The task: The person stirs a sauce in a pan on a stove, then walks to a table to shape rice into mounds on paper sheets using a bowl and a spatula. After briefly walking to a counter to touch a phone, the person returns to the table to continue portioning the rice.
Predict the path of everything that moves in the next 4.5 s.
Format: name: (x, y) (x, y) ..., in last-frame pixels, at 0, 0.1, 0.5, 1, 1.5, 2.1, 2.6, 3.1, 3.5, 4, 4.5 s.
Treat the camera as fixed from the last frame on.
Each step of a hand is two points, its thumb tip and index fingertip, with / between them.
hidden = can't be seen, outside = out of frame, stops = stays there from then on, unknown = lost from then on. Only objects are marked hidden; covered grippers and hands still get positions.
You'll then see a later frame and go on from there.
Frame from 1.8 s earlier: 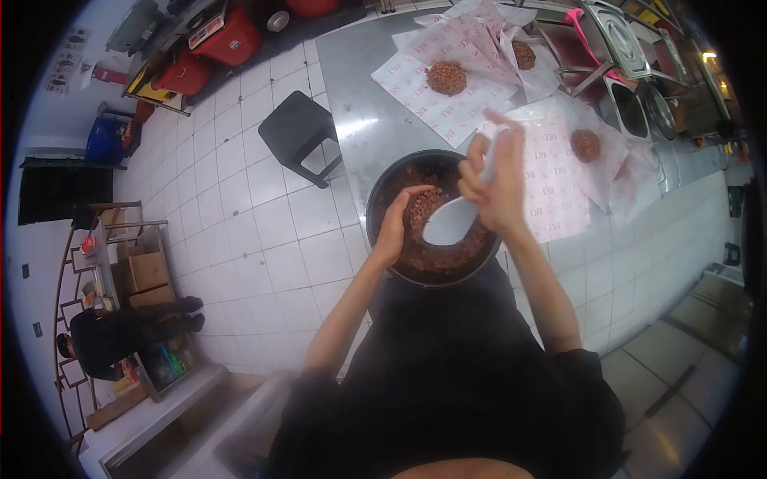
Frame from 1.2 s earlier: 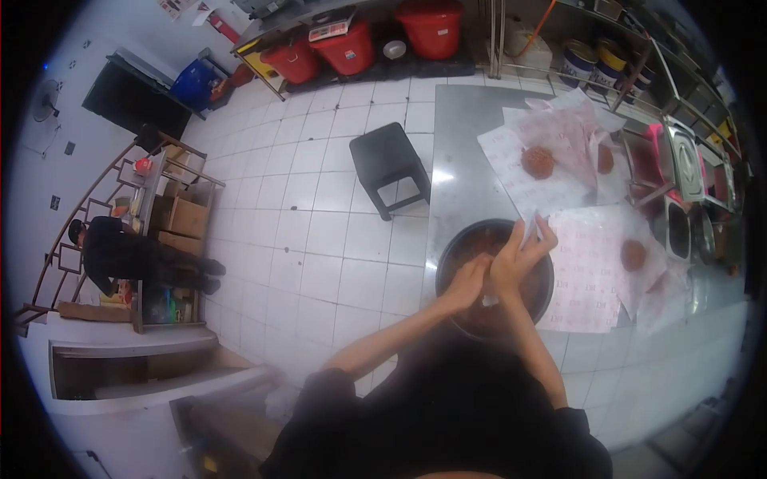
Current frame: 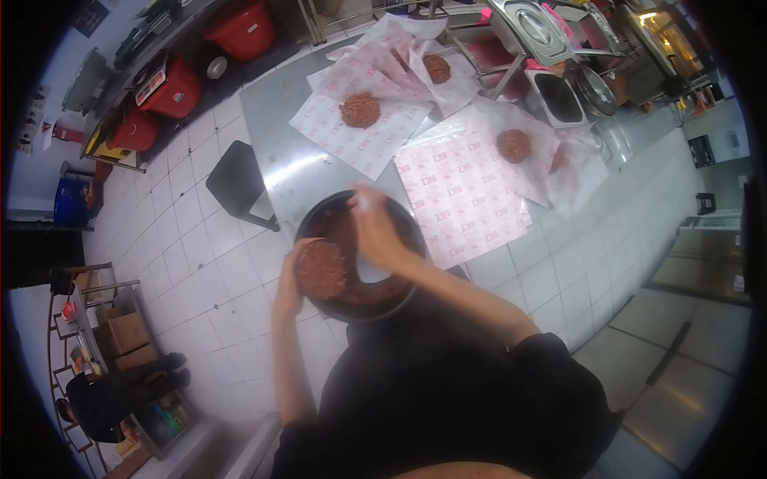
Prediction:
small black bowl: (319, 269) (308, 264) (375, 239) (476, 187) (473, 191) (372, 155) (365, 143) (354, 147) (481, 211) (487, 153) (489, 164)
printed paper sheet: (461, 198) (461, 198) (461, 198) (461, 198) (461, 198) (467, 185) (462, 181) (431, 177) (393, 168) (397, 177) (365, 171)
brown rice mound: (321, 269) (308, 265) (359, 243) (423, 215) (467, 196) (467, 196) (467, 196) (428, 183) (388, 170) (390, 175) (357, 168)
left hand: (295, 246)/(318, 237) (282, 243)/(305, 233) (339, 224)/(369, 196) (484, 185)/(480, 172) (479, 183)/(464, 172) (343, 147)/(364, 151) (337, 134)/(360, 138) (316, 149)/(345, 125) (467, 189)/(435, 181) (488, 125)/(443, 123) (490, 143)/(433, 135)
right hand: (355, 209)/(355, 182) (354, 221)/(350, 190) (495, 199)/(493, 176) (535, 183)/(537, 167) (485, 146)/(485, 132) (484, 156)/(487, 124) (468, 152)/(453, 133) (380, 149)/(373, 138) (335, 151)/(319, 143) (341, 157)/(331, 159) (302, 154)/(295, 151)

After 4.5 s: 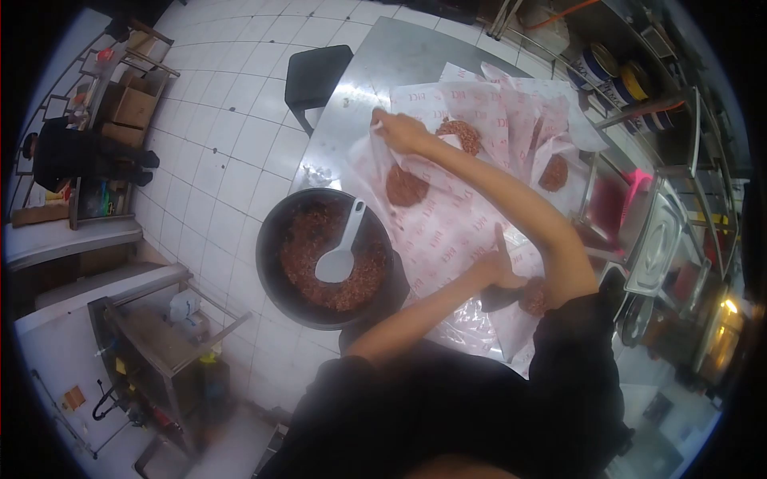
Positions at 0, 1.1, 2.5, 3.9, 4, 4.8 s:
small black bowl: (503, 295) (376, 335) hidden (326, 250) (325, 247) (298, 245)
white rice paddle: (342, 250) (342, 250) (371, 263) (333, 283) (335, 272) (324, 255)
printed paper sheet: (410, 194) (398, 131) stops
brown rice mound: (406, 184) (401, 129) stops
left hand: (523, 282)/(492, 223) (362, 296)/(411, 300) (335, 263)/(320, 243) (331, 225)/(345, 233) (325, 222)/(346, 233) (306, 216)/(325, 222)
right hand: (374, 130)/(371, 120) (457, 287)/(474, 271) (344, 244)/(339, 244) (337, 260)/(345, 243) (341, 249)/(350, 228) (327, 182)/(347, 160)

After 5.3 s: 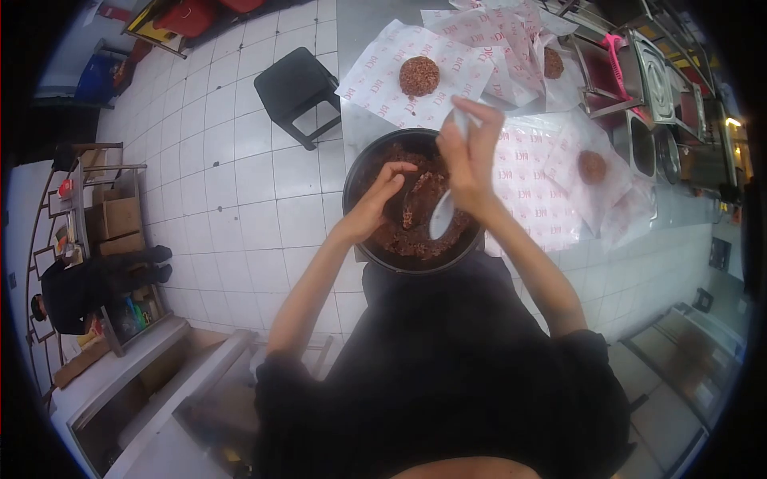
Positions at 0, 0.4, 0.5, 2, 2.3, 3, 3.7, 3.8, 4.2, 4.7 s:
small black bowl: (405, 200) (400, 214) (399, 218) (396, 203) (382, 188) (556, 201) (556, 198) (555, 199) (562, 198) (543, 215)
white rice paddle: (447, 198) (415, 198) (413, 204) (451, 197) (420, 178) stops
brown rice mound: hidden hidden hidden (401, 202) (383, 187) hidden hidden hidden hidden (565, 193)
left hand: (399, 171)/(414, 168) (403, 174)/(411, 166) (405, 174)/(412, 170) (381, 171)/(399, 168) (366, 161)/(401, 153) (564, 210)/(568, 181) (556, 210)/(562, 177) (554, 212)/(559, 178) (559, 215)/(565, 179) (560, 229)/(531, 191)
right hand: (449, 126)/(452, 98) (385, 147)/(378, 123) (383, 146)/(385, 124) (463, 125)/(472, 96) (473, 178)/(492, 146) (583, 203)/(596, 188) (578, 169)/(585, 151) (565, 153)/(568, 135) (535, 154)/(532, 142) (521, 144)/(517, 122)

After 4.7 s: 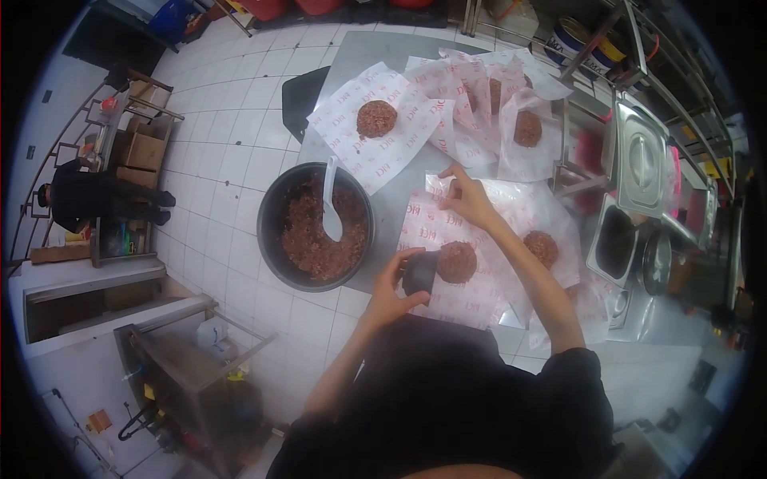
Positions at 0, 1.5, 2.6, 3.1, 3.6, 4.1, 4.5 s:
small black bowl: (419, 274) (433, 186) (412, 256) (422, 241) (189, 225) (319, 121) (336, 145)
white rice paddle: (330, 207) (330, 207) (330, 207) (330, 207) (331, 208) (348, 218) (307, 221)
printed paper sheet: (453, 259) (453, 263) (408, 152) (397, 146) stops
brown rice mound: (457, 261) (456, 262) (407, 149) (401, 147) stops
left hand: (431, 295)/(419, 248) (396, 169)/(437, 170) (400, 268)/(405, 233) (399, 240)/(417, 227) (156, 238)/(185, 198) (298, 98)/(339, 112) (321, 114)/(358, 139)
right hand: (442, 203)/(445, 179) (463, 231)/(462, 217) (379, 102)/(364, 89) (446, 268)/(456, 242) (321, 191)/(333, 157) (326, 235)/(327, 230) (300, 217)/(302, 195)

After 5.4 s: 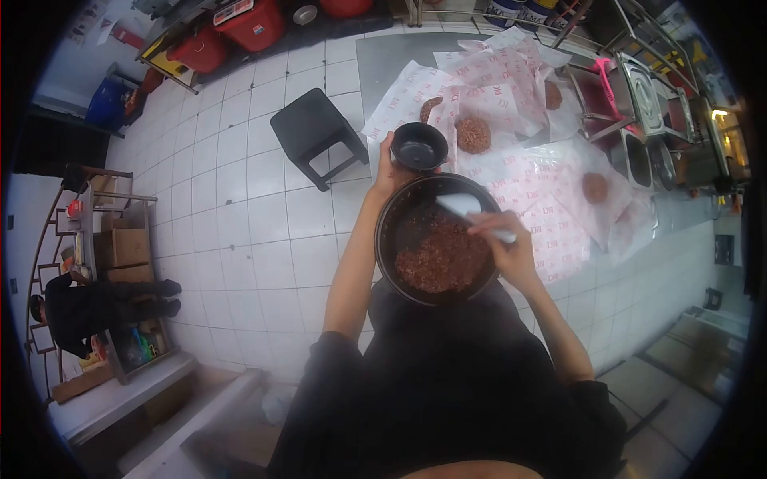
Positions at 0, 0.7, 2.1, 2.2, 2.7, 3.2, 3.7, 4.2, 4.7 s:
small black bowl: (418, 147) (404, 156) (432, 256) (435, 255) (437, 254) (424, 228) (406, 233) (417, 226) (417, 222)
white rice paddle: (472, 214) (449, 221) (456, 259) (463, 252) (468, 247) (484, 202) (424, 220) (450, 219) (424, 231)
left hand: (386, 128)/(435, 138) (368, 142)/(417, 144) (444, 260)/(419, 245) (448, 256)/(420, 247) (452, 245)/(429, 234) (411, 212)/(431, 195) (403, 199)/(419, 207) (408, 188)/(427, 192) (407, 201)/(425, 196)
right hand: (485, 229)/(482, 224) (456, 234)/(451, 221) (452, 256)/(449, 233) (458, 247)/(459, 223) (477, 234)/(487, 208) (525, 159)/(538, 125) (433, 157)/(449, 137) (454, 145)/(459, 121) (422, 177)/(444, 160)

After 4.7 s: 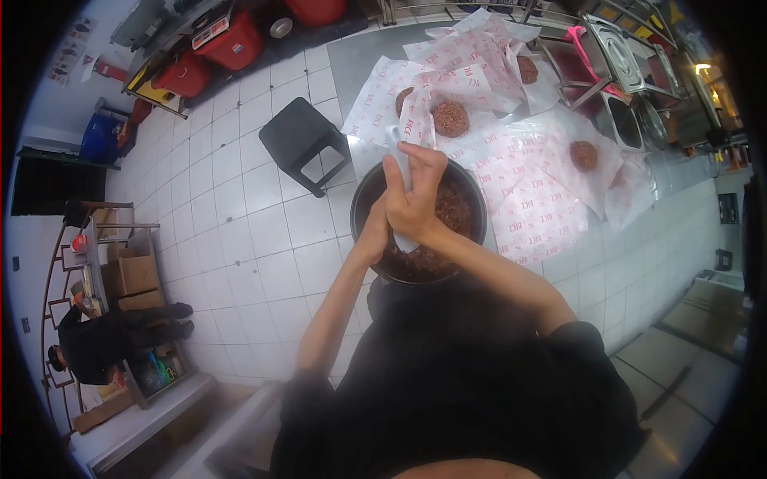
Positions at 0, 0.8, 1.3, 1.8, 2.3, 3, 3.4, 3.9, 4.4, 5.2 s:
small black bowl: (397, 208) (397, 203) (385, 207) (372, 212) (549, 194) (547, 196) (540, 197) (552, 190) (537, 139) (517, 161)
white rice paddle: (404, 216) (442, 208) (392, 228) (437, 206) (443, 202) stops
printed paper sheet: (533, 213) (533, 213) (533, 213) (533, 213) (547, 205) (554, 202) (530, 202) (529, 203) (534, 200) (532, 217)
brown rice mound: (402, 208) (401, 203) (387, 208) (371, 213) hidden hidden hidden hidden (538, 191) hidden
left hand: (384, 188)/(404, 183) (375, 172)/(395, 172) (378, 198)/(395, 196) (348, 186)/(378, 175) (558, 181)/(544, 176) (553, 207)/(547, 176) (546, 211)/(538, 175) (557, 206)/(548, 166) (540, 114)/(536, 130) (529, 174)/(505, 140)
right hand: (388, 160)/(406, 140) (443, 162)/(458, 146) (373, 180)/(380, 167) (439, 163)/(446, 138) (578, 201)/(581, 181) (579, 169)/(584, 148) (545, 155)/(557, 130) (560, 170)/(559, 149) (566, 170)/(563, 152) (553, 208)/(551, 184)

